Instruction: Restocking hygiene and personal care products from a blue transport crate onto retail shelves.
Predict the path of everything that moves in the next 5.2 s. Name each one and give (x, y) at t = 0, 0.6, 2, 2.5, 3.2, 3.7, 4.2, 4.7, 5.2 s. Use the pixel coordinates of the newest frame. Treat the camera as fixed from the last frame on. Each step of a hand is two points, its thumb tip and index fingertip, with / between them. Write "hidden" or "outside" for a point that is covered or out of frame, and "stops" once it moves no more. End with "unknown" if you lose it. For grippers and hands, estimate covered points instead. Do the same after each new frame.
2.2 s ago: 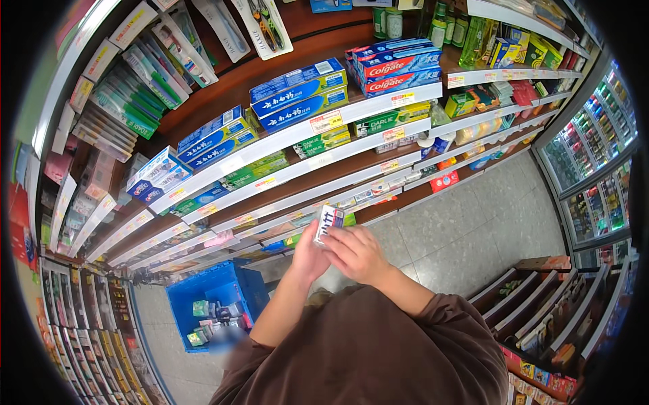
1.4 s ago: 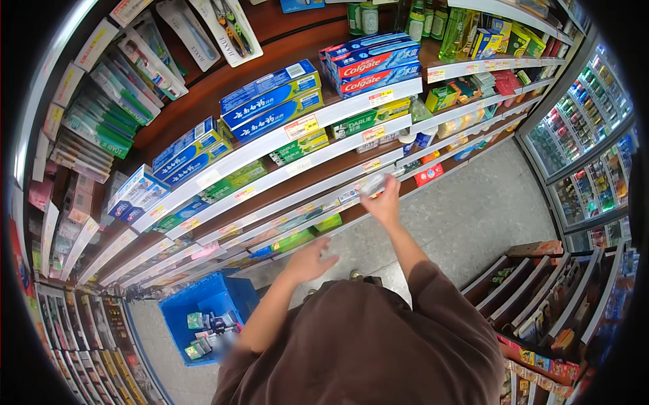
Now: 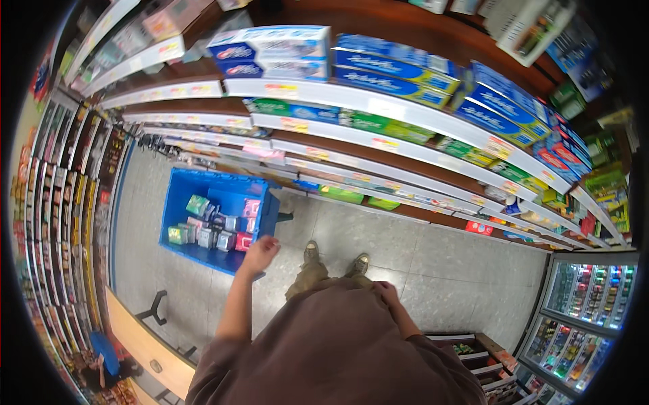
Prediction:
pink and purple wipes pack: (251, 208) (251, 208) (261, 208) (221, 207) (388, 225) (449, 175) (452, 170) (454, 177) (454, 177)
left hand: (279, 246)/(276, 244) (253, 256)/(255, 246) (260, 216)/(255, 220) (212, 210)/(213, 209) (361, 220)/(362, 211) (430, 158)/(427, 152) (431, 164)/(428, 144) (415, 187)/(419, 180) (256, 236)/(256, 239)
right hand: (375, 283)/(375, 282) (360, 304)/(370, 304) (358, 318)/(363, 321) (354, 300)/(360, 302) (395, 225)/(392, 221) (408, 261)/(406, 259) (393, 285)/(391, 285) (390, 274)/(389, 275) (370, 271)/(376, 269)

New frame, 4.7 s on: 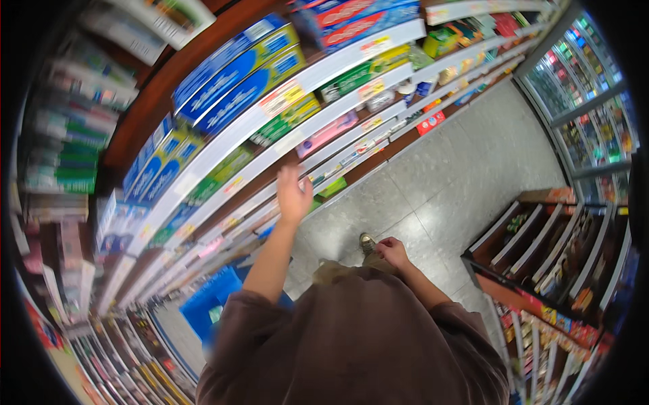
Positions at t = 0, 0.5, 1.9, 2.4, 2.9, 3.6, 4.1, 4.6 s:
white and pale pink wipes pack: (262, 293) (262, 293) (267, 296) (234, 298) (260, 191) (258, 188) (262, 181) (262, 181)
red wipes pack: (263, 309) (263, 309) (263, 309) (263, 309) (263, 309) (263, 309) (263, 309) (289, 309)
left hand: (308, 176)/(305, 169) (262, 306)/(264, 308) (259, 299)/(260, 301) (222, 307)/(223, 306) (248, 204)/(246, 201) (245, 203)/(242, 200) (249, 308)/(248, 307) (280, 302)/(292, 305)
right hand: (378, 244)/(380, 244) (364, 254)/(369, 247) (366, 285)/(369, 281) (289, 276)/(290, 268) (279, 189)/(276, 175) (278, 172)/(278, 162) (359, 255)/(362, 246) (377, 294)/(383, 289)

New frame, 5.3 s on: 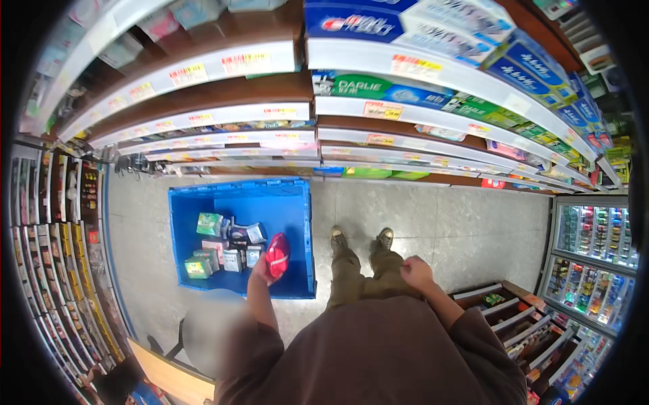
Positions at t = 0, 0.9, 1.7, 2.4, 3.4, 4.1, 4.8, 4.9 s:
red wipes pack: (277, 256) (315, 242) (370, 128) (365, 128) (370, 122) stops
left hand: (267, 251)/(280, 252) (284, 246)/(261, 240) (340, 121)/(335, 113) (334, 112)/(331, 110) (328, 138)/(320, 129) (368, 316)/(366, 306) (255, 330)/(253, 322) (239, 330)/(236, 321)
right hand: (403, 268)/(407, 264) (343, 236)/(322, 219) (384, 126)/(397, 107) (389, 117)/(391, 110) (396, 214)/(407, 199) (382, 276)/(385, 267) (304, 297)/(306, 294) (291, 298)/(294, 295)

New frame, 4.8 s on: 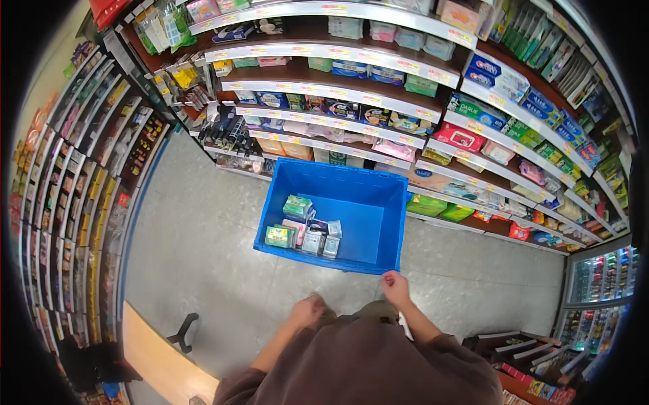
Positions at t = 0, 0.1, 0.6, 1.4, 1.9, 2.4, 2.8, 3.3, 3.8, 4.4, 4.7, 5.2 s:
green sanitary pad pack: (297, 207) (297, 207) (297, 207) (297, 207) (299, 211) (290, 207) (303, 206) (416, 112) (426, 90) stops
left hand: (323, 309)/(320, 301) (302, 306)/(300, 299) (265, 255)/(254, 247) (259, 258)/(254, 258) (255, 265)/(255, 259) (273, 223)/(276, 219) (298, 222)/(296, 207) (275, 212)/(278, 212) (255, 238)/(255, 237) (260, 238)/(258, 235) (259, 237)/(257, 233) (270, 235)/(265, 228)
right hand: (383, 279)/(384, 277) (373, 276)/(375, 275) (339, 273)/(351, 262) (308, 233)/(317, 217) (306, 223)/(310, 210) (295, 231)/(307, 206) (288, 229)/(321, 209) (404, 110)/(434, 119) (412, 89)/(447, 97) (414, 97)/(447, 99) (413, 105)/(449, 106) (322, 240)/(330, 232)

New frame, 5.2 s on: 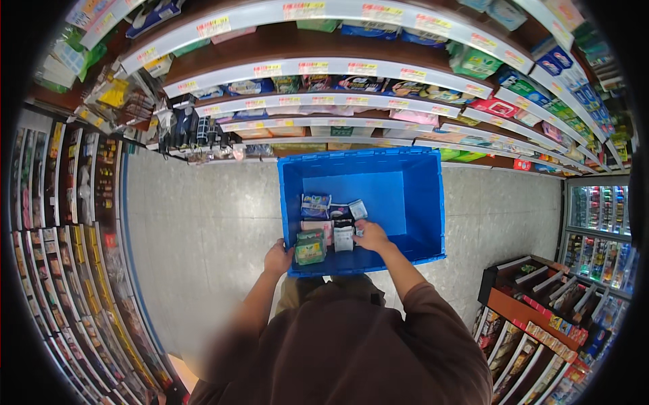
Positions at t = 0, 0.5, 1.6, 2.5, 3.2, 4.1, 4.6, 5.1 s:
dark blue sanitary pad pack: (315, 205) (315, 209) (314, 207) (367, 187) (428, 49) (436, 54) stops
left hand: (295, 249)/(284, 241) (295, 260)/(292, 253) (289, 254)/(280, 241) (349, 229)/(335, 199) (295, 264)/(292, 258) (294, 254)/(285, 250) (294, 267)/(289, 260) (296, 266)/(291, 258)
right hand: (354, 237)/(359, 224) (321, 222)/(323, 198) (321, 221)/(324, 204) (354, 194)/(387, 167) (408, 49)/(457, 50) (351, 221)/(357, 208) (329, 213)/(327, 202) (326, 216)/(323, 198)

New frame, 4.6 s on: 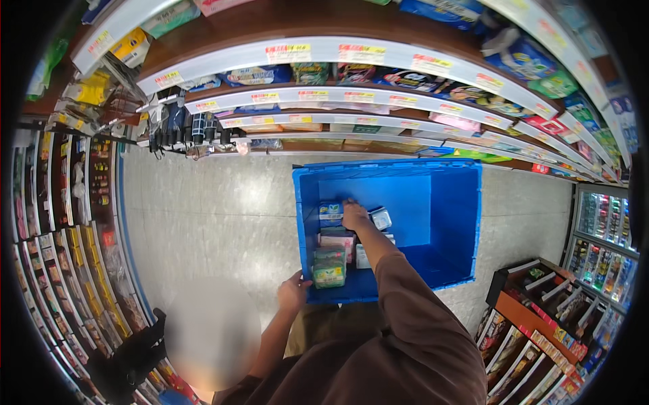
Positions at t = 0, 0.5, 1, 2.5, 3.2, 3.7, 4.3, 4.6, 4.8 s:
blue sanitary pad pack: (333, 212) (336, 215) (342, 258) (455, 27) (461, 26) stops
green and yellow sanitary pad pack: (329, 273) (329, 273) (329, 273) (329, 273) (329, 273) (331, 271) (340, 272) (341, 200) (334, 53)
left hand: (310, 283)/(304, 274) (313, 283)/(307, 273) (329, 275)/(317, 248) (300, 282)/(291, 265) (309, 279)/(305, 274) (310, 278)/(305, 270) (333, 266)/(324, 241) (324, 185)/(315, 161) (317, 65)/(295, 45)
right hand: (348, 217)/(346, 203) (343, 219)/(341, 198) (356, 264)/(366, 243) (420, 28)/(489, 39) (359, 239)/(362, 230) (344, 266)/(342, 256) (360, 255)/(361, 254) (390, 226)/(403, 209) (419, 242)/(426, 234)

